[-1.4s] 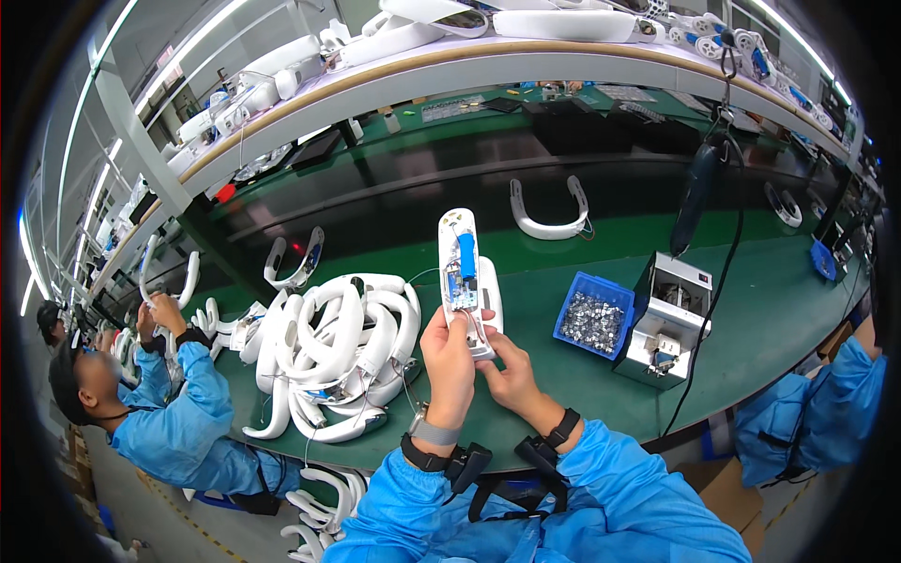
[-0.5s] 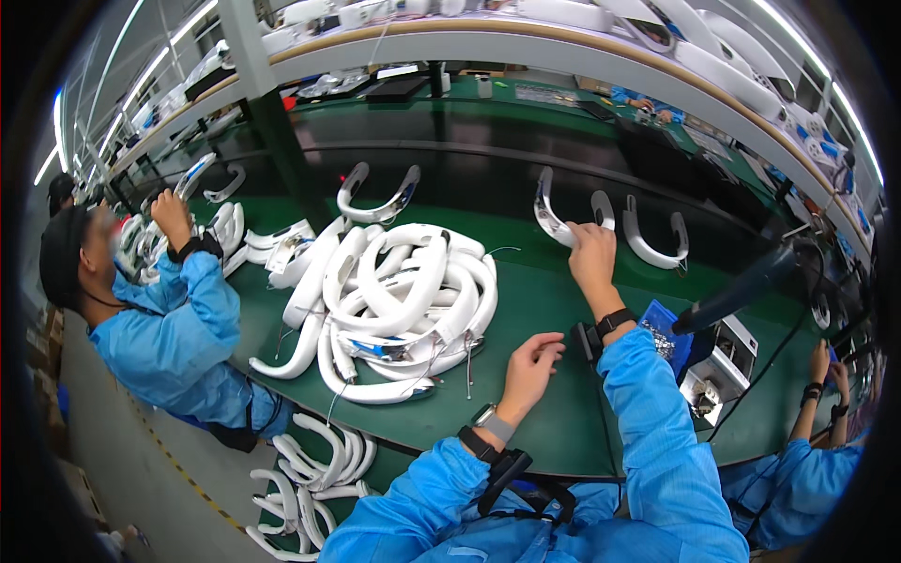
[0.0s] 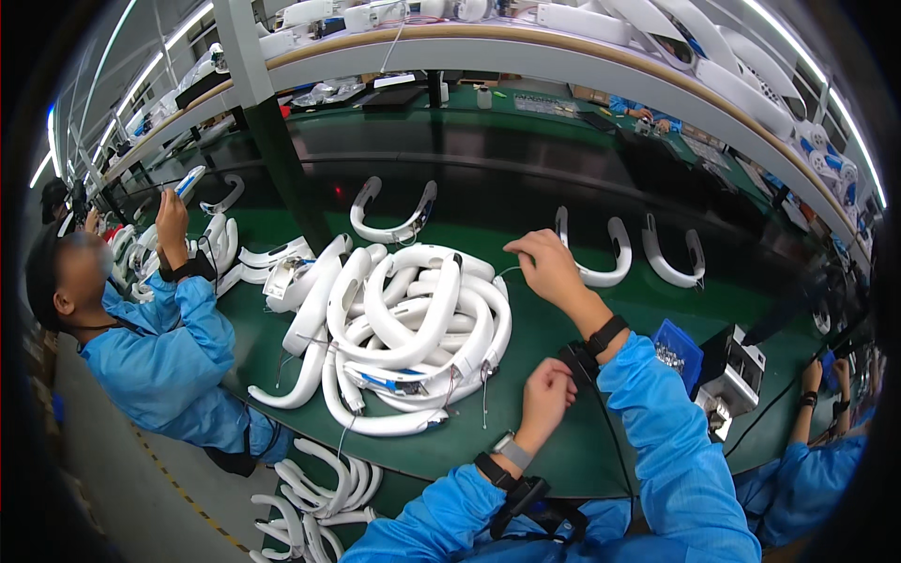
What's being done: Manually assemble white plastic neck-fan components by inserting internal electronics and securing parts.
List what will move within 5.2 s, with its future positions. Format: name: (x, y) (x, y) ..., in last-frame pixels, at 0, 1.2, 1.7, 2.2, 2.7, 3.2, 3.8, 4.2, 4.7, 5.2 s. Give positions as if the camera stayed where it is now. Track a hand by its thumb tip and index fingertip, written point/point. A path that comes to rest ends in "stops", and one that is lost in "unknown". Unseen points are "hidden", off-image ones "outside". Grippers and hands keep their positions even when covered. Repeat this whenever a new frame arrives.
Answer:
white neck fan with exposed electronics: (393, 232) (537, 201) (618, 383) (614, 385) (627, 389) (627, 386) (616, 380) (616, 381) (616, 382) (546, 401)
white fan arm with blue battery: hidden hidden hidden (644, 309) (644, 309) (644, 309) (644, 309) (644, 309) (644, 309) (576, 262)
small metal clip: hidden hidden hidden hidden (664, 360) (647, 413) (648, 411) (649, 413) (655, 413) hidden
left hand: (562, 374)/(571, 375) (561, 388)/(570, 383) (633, 374)/(636, 356) (638, 392)/(635, 367) (651, 429)/(648, 372) (649, 427)/(650, 370) (635, 405)/(635, 365) (634, 403)/(634, 370) (637, 405)/(639, 367) (572, 428)/(574, 393)
right hand: (527, 252)/(516, 248) (539, 179)/(534, 189) (667, 358)/(657, 356) (652, 362)/(651, 356) (666, 363)/(667, 361) (656, 415)/(664, 411) (653, 418)/(661, 410) (651, 423)/(665, 410) (660, 421)/(673, 408) (584, 273)/(585, 257)

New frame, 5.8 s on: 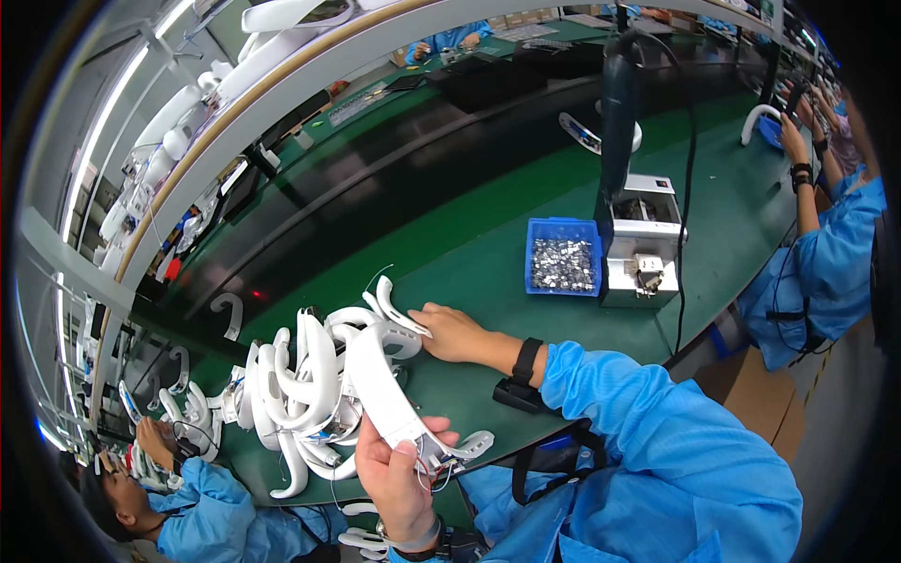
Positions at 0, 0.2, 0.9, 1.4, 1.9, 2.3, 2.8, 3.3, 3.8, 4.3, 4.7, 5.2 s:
white neck fan with exposed electronics: (390, 401) (390, 404) (516, 317) (514, 311) (517, 306) (515, 307) (521, 309) (522, 325) (530, 342) (533, 353) (524, 307) (524, 304)
dark electric screwdriver: (618, 120) (618, 120) (557, 143) (663, 167) (701, 234) (671, 215) (641, 172) (583, 189) (558, 209) (532, 214) (695, 208) (694, 229)
left hand: (405, 437)/(390, 399) (412, 449)/(394, 407) (521, 332)/(515, 299) (520, 328)/(511, 294) (522, 323)/(512, 290) (522, 323)/(515, 290) (528, 318)/(524, 285) (526, 319)/(522, 283) (526, 321)/(519, 289) (523, 323)/(515, 294) (545, 331)/(538, 300) (553, 330)/(534, 292)
right hand: (417, 335)/(412, 326) (437, 333)/(429, 331) (607, 156)/(596, 92) (633, 170)/(633, 149) (670, 230)/(678, 206) (646, 218)/(650, 198) (750, 157)/(560, 158) (705, 158)/(491, 187) (684, 224)/(458, 215) (663, 240)/(450, 225) (765, 212)/(650, 170) (743, 245)/(661, 207)

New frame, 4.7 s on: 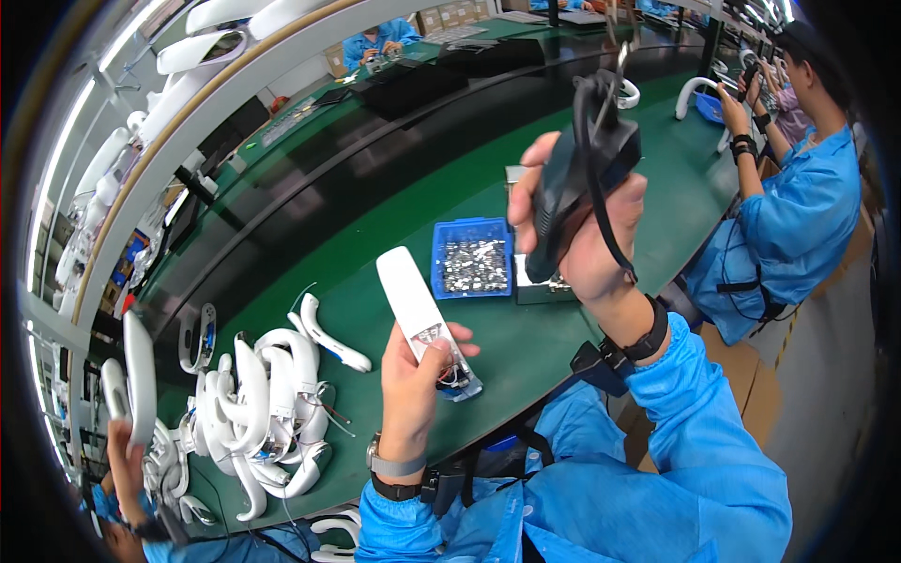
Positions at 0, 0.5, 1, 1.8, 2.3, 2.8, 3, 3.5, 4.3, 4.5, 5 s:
white neck fan with exposed electronics: (420, 315) (420, 312) (424, 312) (423, 311) (424, 307) (416, 305) (416, 308) (384, 343) (307, 385) (296, 354) (321, 331)
dark electric screwdriver: (574, 190) (595, 213) (570, 203) (478, 187) (484, 185) (413, 202) (387, 209) (477, 122) (478, 97) stops
left hand: (442, 338)/(436, 307) (450, 336)/(432, 299) (450, 338)/(441, 314) (452, 337)/(445, 306) (453, 335)/(444, 301) (451, 333)/(446, 302) (449, 333)/(442, 300) (343, 357)/(388, 319) (268, 416)/(258, 390) (246, 368)/(238, 363) (271, 333)/(279, 321)
right hand: (657, 180)/(519, 157) (651, 223)/(558, 194) (622, 186)/(539, 192) (601, 135)/(382, 160) (607, 130)/(389, 149) (503, 167)/(329, 226) (409, 164)/(313, 239) (506, 106)/(482, 58) (339, 405)/(337, 366) (323, 383)/(327, 348) (345, 361)/(351, 336)

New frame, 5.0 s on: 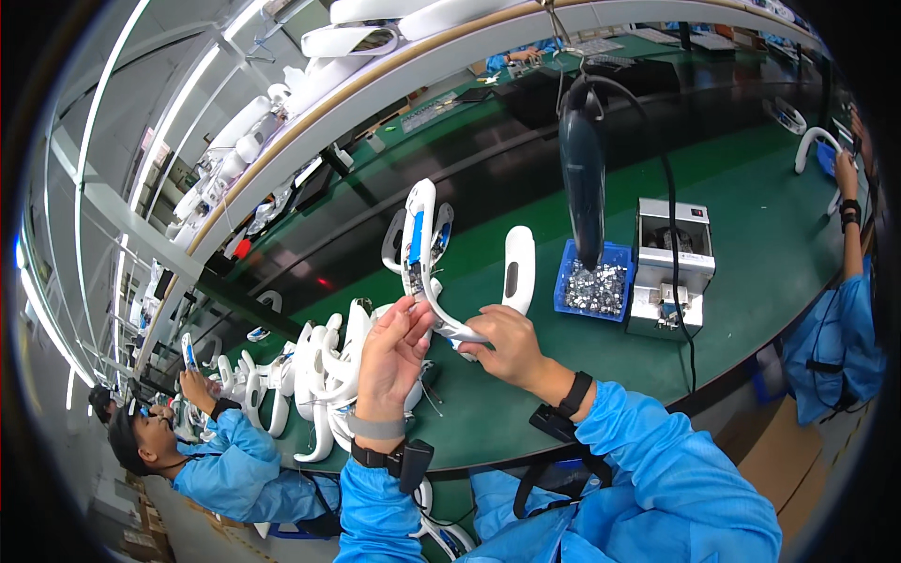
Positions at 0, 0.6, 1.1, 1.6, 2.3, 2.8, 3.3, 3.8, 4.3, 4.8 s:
white neck fan with exposed electronics: (445, 318) (466, 328) (466, 327) (461, 290) (521, 208) (572, 159) (510, 259) (493, 271) (475, 258) (479, 226)
left hand: (398, 310)/(408, 301) (440, 298)/(437, 289) (435, 292)/(423, 271) (440, 303)/(451, 292) (486, 312)/(482, 281) (527, 314)/(537, 297) (445, 271)/(485, 243) (461, 296)/(497, 270) (423, 284)/(441, 248) (520, 336)/(532, 338)
right hand: (459, 350)/(471, 329) (474, 359)/(492, 331) (470, 368)/(485, 337) (471, 357)/(477, 335) (530, 222)/(517, 205) (562, 173)/(558, 162) (507, 350)/(488, 287) (497, 351)/(484, 293) (477, 309)/(472, 281) (473, 231)/(465, 228)

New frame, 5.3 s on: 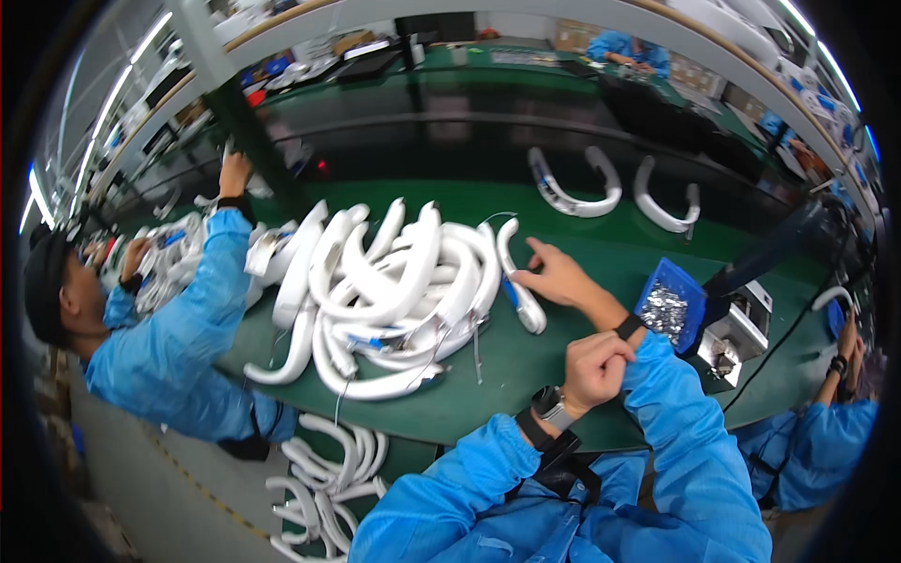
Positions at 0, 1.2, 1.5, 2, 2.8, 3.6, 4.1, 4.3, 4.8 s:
white fan arm with blue battery: (517, 286) (563, 285) (562, 289) (571, 289) (667, 340) (729, 433) (739, 420) (741, 413) (747, 431)
curved white neckband housing: (298, 349) (292, 356) (294, 363) (269, 407) (572, 364) (631, 400) (652, 381) (658, 376) (653, 403)
left hand: (616, 353)/(627, 359) (293, 375)/(285, 361) (293, 386)/(285, 369) (268, 428)/(264, 410) (593, 358)/(575, 304) (642, 422)/(640, 389) (676, 404)/(672, 381) (692, 399)/(687, 376) (676, 430)/(680, 406)
right hand: (515, 281)/(533, 240) (566, 300)/(562, 276) (565, 301)/(560, 276) (570, 297)/(566, 278) (605, 375)/(615, 330) (685, 459)/(685, 410) (703, 449)/(697, 398) (706, 444)/(702, 393) (710, 457)/(713, 410)

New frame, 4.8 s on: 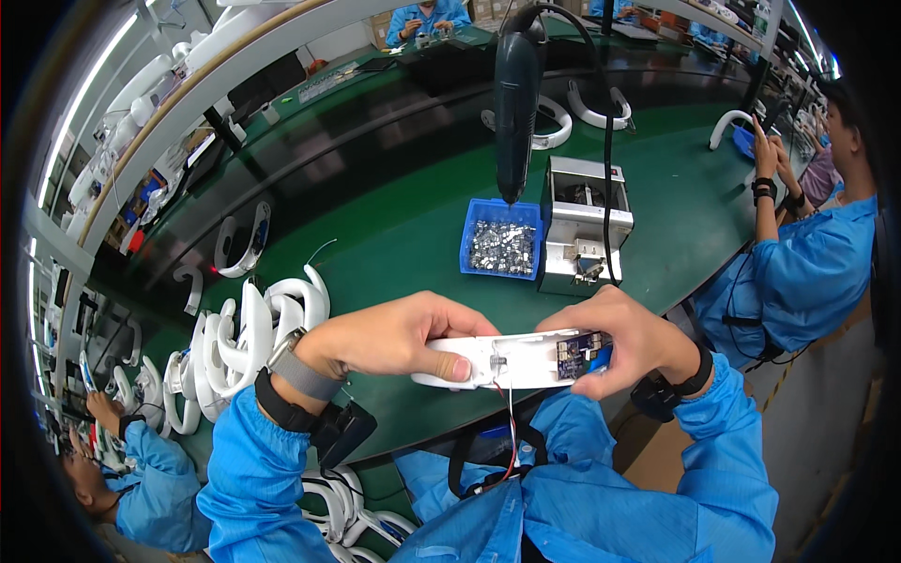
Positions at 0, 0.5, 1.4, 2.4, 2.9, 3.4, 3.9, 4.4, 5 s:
white fan arm with blue battery: (553, 359) (540, 374) (438, 341) (443, 337) (436, 339) (446, 342) (440, 342) (437, 342) (447, 340)
curved white neckband housing: (455, 362) (456, 366) (405, 263) (409, 255) (403, 255) (415, 259) (412, 258) (408, 258) (421, 252)
dark electric screwdriver: (517, 106) (517, 106) (517, 106) (517, 106) (517, 106) (517, 106) (544, 89) (629, 174) (624, 213)
small metal clip: hidden hidden hidden (467, 251) (421, 291) (432, 303) hidden hidden hidden
left hand: (476, 383)/(502, 348) (460, 379)/(480, 354) (409, 284)/(377, 246) (423, 285)/(414, 256) (411, 289)/(419, 283) (421, 302)/(394, 257) (427, 298)/(409, 254) (418, 300)/(410, 260) (429, 291)/(416, 250)
right hand: (578, 387)/(542, 337) (549, 401)/(525, 348) (484, 245)/(483, 243) (470, 249)/(470, 248) (441, 293)/(440, 281) (453, 310)/(446, 297) (550, 108)/(568, 68) (589, 171)/(598, 153) (577, 212)/(594, 189)

